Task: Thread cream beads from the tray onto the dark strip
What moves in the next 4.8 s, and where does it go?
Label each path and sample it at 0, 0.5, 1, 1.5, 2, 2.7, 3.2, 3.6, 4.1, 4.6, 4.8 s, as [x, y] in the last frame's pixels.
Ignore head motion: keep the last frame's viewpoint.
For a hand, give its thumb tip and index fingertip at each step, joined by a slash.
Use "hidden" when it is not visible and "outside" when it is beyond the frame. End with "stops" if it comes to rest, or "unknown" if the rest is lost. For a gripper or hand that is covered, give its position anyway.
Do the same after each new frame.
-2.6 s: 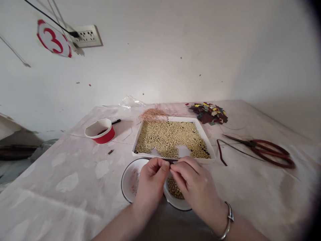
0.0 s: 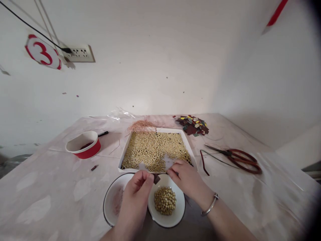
right hand: [169, 170]/[171, 176] [169, 170]/[169, 175] [171, 170]/[170, 174] [171, 169]/[168, 169] [160, 180]/[161, 187] [160, 179]/[162, 186] [160, 180]/[161, 188] [161, 183]/[163, 187] [169, 167]/[169, 166] [166, 173]/[170, 176] [169, 168]/[170, 168]

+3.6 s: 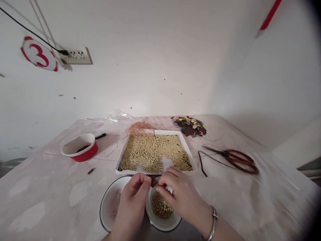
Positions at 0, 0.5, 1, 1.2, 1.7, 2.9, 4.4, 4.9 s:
right hand: [159, 186]/[161, 190] [167, 170]/[167, 168] [165, 175]/[168, 179] [167, 170]/[169, 170] [167, 174]/[168, 176] [165, 178]/[167, 178] [172, 172]/[170, 173] [160, 185]/[159, 192]

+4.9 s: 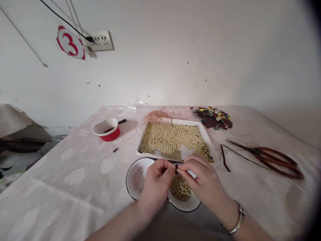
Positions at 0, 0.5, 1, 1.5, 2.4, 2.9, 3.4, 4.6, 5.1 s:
right hand: [180, 168]/[179, 174] [179, 169]/[180, 176] [182, 168]/[181, 175] [196, 153]/[193, 154] [189, 162]/[190, 166] [189, 161]/[191, 167] [194, 159]/[191, 162] [179, 169]/[180, 177] [194, 152]/[191, 154]

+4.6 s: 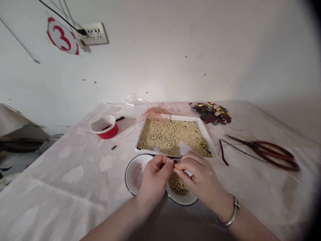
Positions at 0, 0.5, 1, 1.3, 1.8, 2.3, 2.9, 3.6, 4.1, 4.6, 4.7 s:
right hand: [178, 165]/[179, 172] [192, 148]/[190, 149] [185, 156]/[187, 162] [186, 157]/[187, 162] [188, 157]/[192, 162] [189, 157]/[191, 163] [194, 155]/[195, 161] [192, 156]/[191, 159] [203, 148]/[200, 146] [221, 179]/[218, 180] [219, 177]/[216, 178]

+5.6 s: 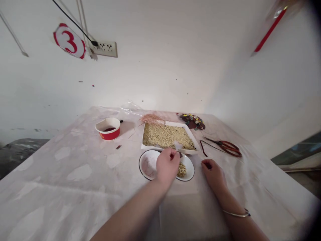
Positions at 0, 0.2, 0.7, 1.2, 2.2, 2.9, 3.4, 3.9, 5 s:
dark brown strip: [181, 155] [182, 156] [192, 161] [186, 155] [186, 158] [184, 156] [185, 157] [186, 159] [181, 153]
left hand: [178, 152]/[178, 157] [178, 154]/[180, 160] [189, 162]/[191, 164] [183, 158]/[185, 159] [185, 156]/[186, 162] [180, 154]/[182, 159] [183, 157]/[185, 163] [183, 158]/[185, 163] [180, 152]/[180, 158]
right hand: [201, 163]/[202, 164] [203, 162]/[203, 163] [205, 165]/[205, 166] [190, 154]/[190, 156] [190, 158]/[191, 164] [193, 148]/[191, 146] [188, 145]/[185, 146] [184, 149]/[183, 150] [183, 152]/[185, 157]

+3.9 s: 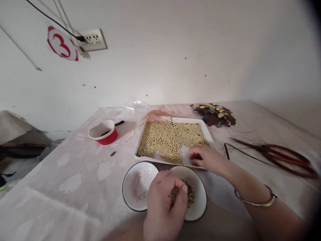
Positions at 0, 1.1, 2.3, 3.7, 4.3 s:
dark brown strip: [187, 188] [177, 179] [175, 178] [181, 180] [182, 181]
left hand: [182, 186]/[184, 196] [175, 176]/[175, 186] [170, 172]/[173, 182] [175, 176]/[178, 185] [177, 176]/[179, 184]
right hand: [194, 160]/[192, 161] [181, 177]/[183, 186] [186, 179]/[184, 182] [200, 160]/[195, 161] [199, 160]/[197, 163]

